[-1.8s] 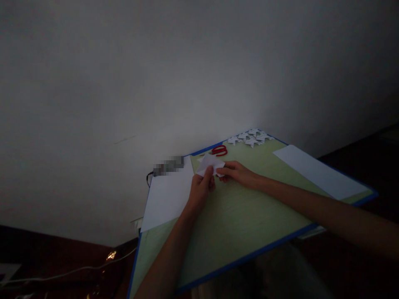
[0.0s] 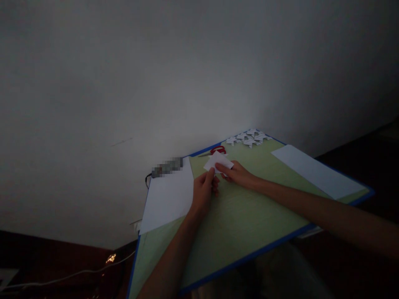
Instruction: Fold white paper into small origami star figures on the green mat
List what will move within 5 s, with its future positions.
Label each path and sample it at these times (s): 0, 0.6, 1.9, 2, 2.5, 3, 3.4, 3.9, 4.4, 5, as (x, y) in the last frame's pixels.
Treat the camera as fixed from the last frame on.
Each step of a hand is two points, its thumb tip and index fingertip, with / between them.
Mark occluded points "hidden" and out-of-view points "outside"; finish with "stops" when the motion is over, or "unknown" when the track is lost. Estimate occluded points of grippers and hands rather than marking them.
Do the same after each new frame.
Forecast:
partly folded white origami paper: (218, 162) (216, 162) (219, 169) (219, 169) (217, 169) (214, 167) (214, 168) (216, 179) (218, 179) (220, 178)
left hand: (213, 168)/(218, 182) (214, 169)/(218, 180) (219, 174)/(218, 174) (219, 174)/(218, 174) (218, 173)/(217, 176) (214, 171)/(212, 179) (212, 170)/(210, 172) (209, 175)/(210, 168) (210, 177)/(212, 174) (213, 181)/(218, 177)
right hand: (216, 165)/(222, 175) (218, 169)/(217, 167) (219, 166)/(217, 162) (219, 167)/(217, 162) (218, 167)/(217, 161) (219, 167)/(216, 159) (219, 167)/(217, 158) (222, 180)/(217, 177) (221, 181)/(214, 182) (224, 189)/(215, 182)

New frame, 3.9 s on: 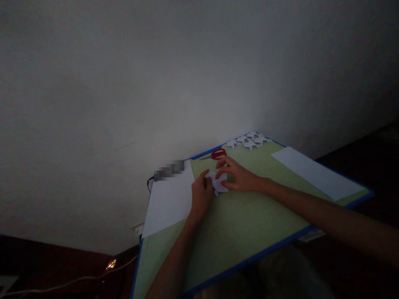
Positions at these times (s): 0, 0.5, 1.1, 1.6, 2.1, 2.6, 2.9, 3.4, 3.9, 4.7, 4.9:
left hand: (210, 178)/(211, 171) (210, 179)/(213, 176) (214, 183)/(218, 180) (214, 183)/(218, 183) (214, 184)/(218, 183) (217, 184)/(219, 183) (214, 184)/(219, 184) (216, 184)/(220, 184) (214, 183)/(220, 183) (214, 184)/(216, 183) (214, 184)/(216, 183)
right hand: (222, 183)/(217, 179) (222, 184)/(215, 184) (225, 191)/(216, 184) (225, 190)/(219, 185) (222, 187)/(219, 185) (223, 190)/(221, 188) (225, 190)/(220, 188) (221, 183)/(221, 185) (219, 181)/(220, 183) (232, 182)/(223, 181) (232, 183)/(228, 182)

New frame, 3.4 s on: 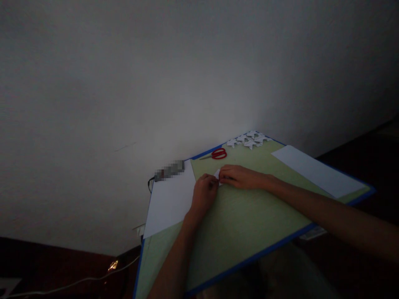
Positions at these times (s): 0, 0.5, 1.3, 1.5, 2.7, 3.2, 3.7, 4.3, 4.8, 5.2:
partly folded white origami paper: (219, 177) (219, 177) (221, 179) (221, 179) (223, 179) (224, 179) (227, 191) (231, 192) stops
left hand: (216, 183)/(220, 183) (215, 183)/(220, 183) (214, 183)/(216, 182) (214, 183)/(216, 182) (216, 181)/(216, 183) (217, 182)/(217, 183) (222, 190)/(222, 186) (224, 191)/(226, 189) stops
right hand: (221, 182)/(221, 184) (219, 180)/(220, 182) (232, 181)/(223, 181) (233, 182)/(228, 182) (235, 176)/(228, 180) (237, 180)/(232, 182) (236, 195)/(235, 193) (239, 203)/(241, 197) stops

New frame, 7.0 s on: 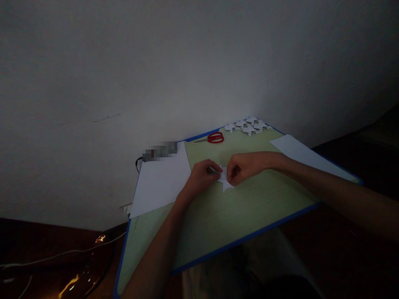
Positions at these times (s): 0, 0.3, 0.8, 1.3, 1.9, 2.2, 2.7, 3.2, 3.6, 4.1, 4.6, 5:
left hand: (218, 176)/(221, 172) (218, 175)/(221, 172) (215, 173)/(221, 172) (223, 170)/(222, 172) (221, 173)/(222, 173) (221, 173)/(222, 173) (220, 173)/(221, 172) (219, 174)/(221, 171) (219, 175)/(222, 172) (220, 174)/(221, 171) (209, 170)/(216, 169) (213, 178)/(213, 178)
right hand: (234, 185)/(231, 186) (235, 186)/(232, 185) (238, 187)/(232, 180) (237, 188)/(232, 178) (236, 186)/(229, 178) (229, 183)/(229, 177) (230, 184)/(224, 177) (236, 189)/(222, 183) (247, 198)/(233, 191) (229, 185)/(217, 179) stops

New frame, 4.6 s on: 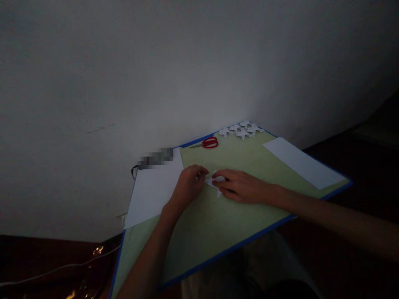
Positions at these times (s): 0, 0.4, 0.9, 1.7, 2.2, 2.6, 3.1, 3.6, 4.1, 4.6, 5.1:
partly folded white origami paper: (216, 183) (216, 183) (216, 183) (215, 183) (215, 182) (218, 177) (218, 164) (214, 161) (213, 167) stops
left hand: (202, 177)/(209, 176) (205, 185)/(206, 185) (207, 182)/(205, 186) (203, 183)/(201, 189) (208, 176)/(203, 176) (211, 182)/(205, 181) (211, 172)/(204, 159) (207, 165)/(205, 164) (205, 164)/(205, 166) (204, 163)/(205, 165) (212, 168)/(210, 171)
right hand: (221, 191)/(211, 186) (220, 191)/(211, 186) (221, 191)/(212, 186) (221, 191)/(211, 186) (220, 189)/(211, 185) (218, 185)/(211, 169) (213, 177)/(203, 145) (207, 164)/(208, 159) (207, 162)/(210, 164) (207, 161)/(211, 163) (209, 158)/(212, 161)

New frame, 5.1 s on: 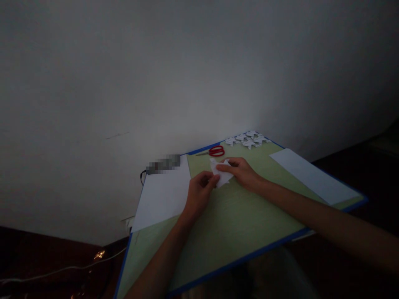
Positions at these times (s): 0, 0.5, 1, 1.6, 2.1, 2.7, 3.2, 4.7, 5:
left hand: (221, 177)/(217, 180) (219, 175)/(212, 171) (217, 177)/(206, 169) (216, 177)/(207, 170) (214, 172)/(209, 170) (213, 173)/(210, 173) (213, 174)/(210, 179) (218, 175)/(212, 171) (219, 178)/(213, 173)
right hand: (217, 167)/(220, 170) (220, 162)/(220, 163) (220, 162)/(220, 161) (220, 163)/(221, 163) (217, 171)/(215, 166) (217, 177)/(215, 169) (215, 175)/(217, 172) (219, 166)/(222, 168) (218, 165)/(222, 167)

